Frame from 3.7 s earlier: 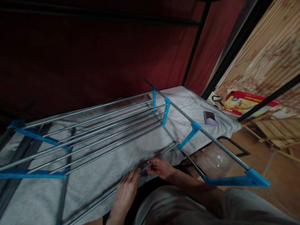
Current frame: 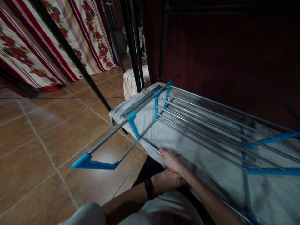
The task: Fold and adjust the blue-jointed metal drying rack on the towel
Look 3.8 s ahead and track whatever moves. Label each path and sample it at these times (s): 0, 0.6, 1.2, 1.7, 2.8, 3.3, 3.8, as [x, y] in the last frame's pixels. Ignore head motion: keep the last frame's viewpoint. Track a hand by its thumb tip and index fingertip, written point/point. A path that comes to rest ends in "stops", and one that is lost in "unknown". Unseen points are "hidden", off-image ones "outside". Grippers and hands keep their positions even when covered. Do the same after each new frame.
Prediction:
silver metal rod: [183, 173] [184, 169] [185, 169] [185, 170] [190, 171] [191, 162] [191, 162]
left hand: [182, 182]/[189, 182] [139, 142]/[139, 139] [140, 143]/[140, 140] [141, 143]/[142, 140] stops
right hand: [161, 154]/[157, 153] [160, 153]/[157, 152] [161, 155]/[157, 153] [162, 156]/[158, 154] [163, 156]/[161, 153] [209, 167]/[204, 161] [163, 127]/[162, 119]

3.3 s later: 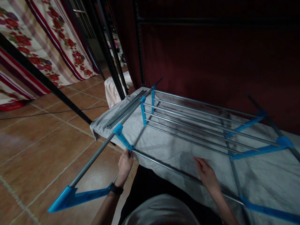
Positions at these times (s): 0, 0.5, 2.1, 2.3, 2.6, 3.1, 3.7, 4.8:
silver metal rod: [182, 174] [182, 174] [182, 174] [182, 174] [182, 174] [171, 164] [165, 158] [168, 160]
right hand: [198, 164]/[194, 159] [151, 132]/[149, 124] [173, 152]/[168, 143] [210, 175]/[204, 167] [235, 198]/[232, 196] [240, 206]/[247, 204] [236, 204]/[236, 196] [234, 196]/[236, 193]

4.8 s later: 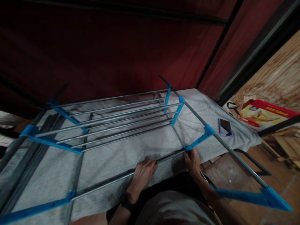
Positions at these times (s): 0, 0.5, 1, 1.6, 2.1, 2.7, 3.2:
silver metal rod: [137, 171] [144, 169] [145, 169] [147, 167] [147, 167] [146, 169] [144, 169]
left hand: [155, 166]/[156, 165] [133, 176]/[136, 172] [66, 217]/[61, 213] [66, 205]/[70, 204] [66, 206]/[71, 202] outside outside

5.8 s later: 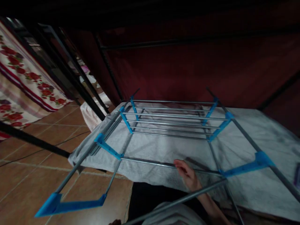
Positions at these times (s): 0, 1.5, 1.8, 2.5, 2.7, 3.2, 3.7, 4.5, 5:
silver metal rod: hidden [177, 171] [173, 168] [161, 159] [157, 159] [175, 159] [161, 152] stops
right hand: [179, 168]/[175, 163] [214, 164]/[212, 169] [215, 162]/[212, 166] [203, 173]/[194, 175] [188, 186]/[178, 187] [162, 164]/[156, 156] [165, 157]/[156, 150] [164, 158]/[158, 150] [164, 157]/[159, 151]

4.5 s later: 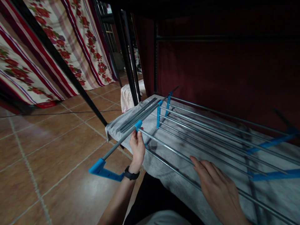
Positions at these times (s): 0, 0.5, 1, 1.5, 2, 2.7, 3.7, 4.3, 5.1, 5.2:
silver metal rod: [196, 164] [197, 165] [196, 166] [199, 168] [198, 169] [200, 169] [193, 161] [188, 155] [185, 157] [185, 156]
left hand: [140, 131]/[143, 130] [141, 132]/[143, 130] [138, 132]/[142, 131] [138, 132]/[141, 129] [137, 131]/[141, 129] [138, 130]/[142, 131] [196, 161]/[207, 160] [201, 160]/[209, 158] [197, 162]/[210, 160] [197, 162]/[209, 160]
right hand: [198, 172]/[191, 159] [198, 171]/[192, 160] [198, 172]/[192, 160] [213, 180]/[211, 172] [210, 178]/[209, 172] [212, 178]/[209, 172] [231, 187]/[225, 174] outside outside outside

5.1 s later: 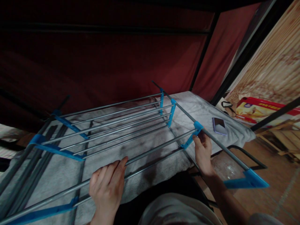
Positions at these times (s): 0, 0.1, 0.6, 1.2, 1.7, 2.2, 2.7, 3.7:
silver metal rod: [124, 164] [124, 164] [123, 165] [121, 165] [120, 165] [120, 164] [121, 165] [135, 160]
left hand: [123, 165]/[127, 156] [123, 165]/[127, 157] [121, 166]/[125, 158] [120, 167]/[123, 159] [121, 166]/[123, 159] [121, 167]/[124, 159] [120, 168]/[123, 158] outside
right hand: [194, 136]/[197, 126] [194, 136]/[197, 127] [194, 136]/[196, 127] [192, 136]/[194, 126] [193, 137]/[194, 127] [193, 136]/[193, 128] [192, 137]/[193, 129] [178, 170]/[174, 166]

